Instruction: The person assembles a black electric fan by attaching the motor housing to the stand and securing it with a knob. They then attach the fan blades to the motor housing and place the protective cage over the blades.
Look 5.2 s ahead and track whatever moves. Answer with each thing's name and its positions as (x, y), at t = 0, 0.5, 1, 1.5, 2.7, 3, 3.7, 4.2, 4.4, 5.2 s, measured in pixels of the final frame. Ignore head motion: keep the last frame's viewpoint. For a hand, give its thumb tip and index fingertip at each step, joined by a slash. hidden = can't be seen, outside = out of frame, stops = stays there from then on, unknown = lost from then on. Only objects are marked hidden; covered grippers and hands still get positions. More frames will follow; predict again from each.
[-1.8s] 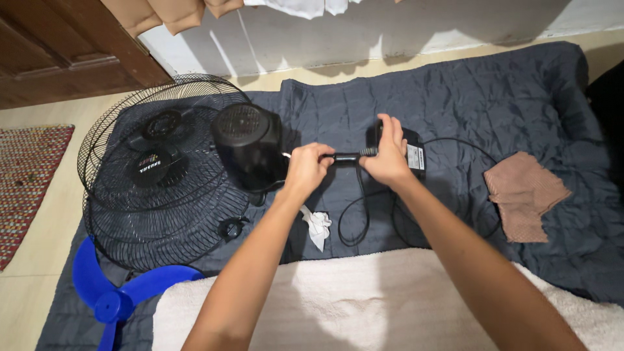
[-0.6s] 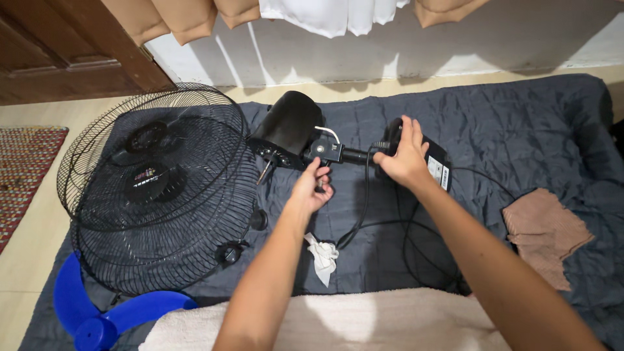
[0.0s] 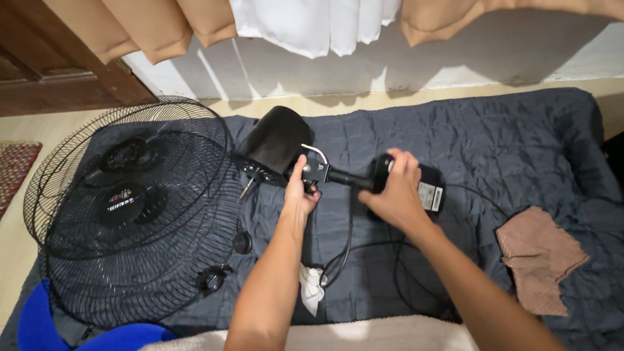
black fan motor housing with stand: (308, 162) (284, 150) (258, 114) (284, 117) (306, 135) (303, 140) (251, 139) (250, 135) (248, 130) (232, 137)
left hand: (302, 156)/(307, 169) (279, 147)/(289, 145) (250, 133)/(256, 122) (264, 137)/(291, 118) (285, 168)/(292, 150) (303, 192)/(286, 151) (267, 186)/(237, 153) (259, 181)/(241, 149) (261, 176)/(255, 161) (260, 169)/(258, 167)
right hand: (363, 196)/(391, 150) (351, 237)/(368, 200) (287, 214)/(291, 204) (306, 221)/(296, 220) (288, 222)/(289, 206) (279, 222)/(288, 202) (254, 235)/(269, 217) (255, 243)/(268, 224) (256, 252)/(263, 234) (277, 238)/(275, 217)

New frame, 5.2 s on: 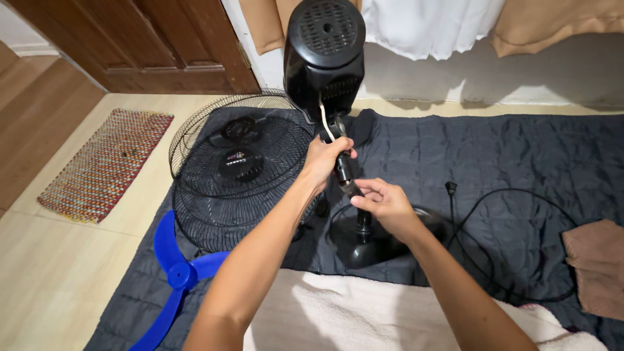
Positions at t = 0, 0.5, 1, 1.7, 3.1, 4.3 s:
black fan motor housing with stand: (331, 112) (325, 114) (317, 114) (340, 116) (362, 114) (377, 124)
left hand: (350, 139)/(348, 139) (352, 138)/(350, 139) (347, 138)/(347, 139) (368, 146)/(355, 142) (389, 148)/(368, 139) (398, 161)/(376, 148)
right hand: (354, 200)/(353, 184) (353, 201)/(365, 187) (356, 202)/(363, 180) (369, 203)/(365, 191) (385, 202)/(376, 199) (385, 215)/(379, 203)

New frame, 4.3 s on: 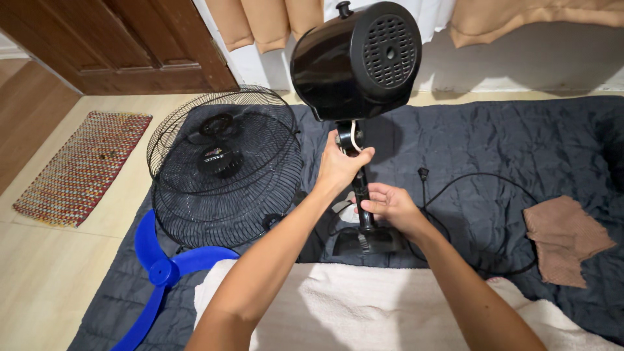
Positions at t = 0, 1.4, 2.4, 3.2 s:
black fan motor housing with stand: (351, 117) (371, 121) (371, 124) (382, 132)
left hand: (371, 151)/(351, 140) (372, 161)/(366, 138) (372, 163)/(372, 141) (370, 158)/(366, 137)
right hand: (362, 204)/(356, 193) (383, 203)/(375, 190) (369, 204)/(363, 197) (362, 206)/(357, 200)

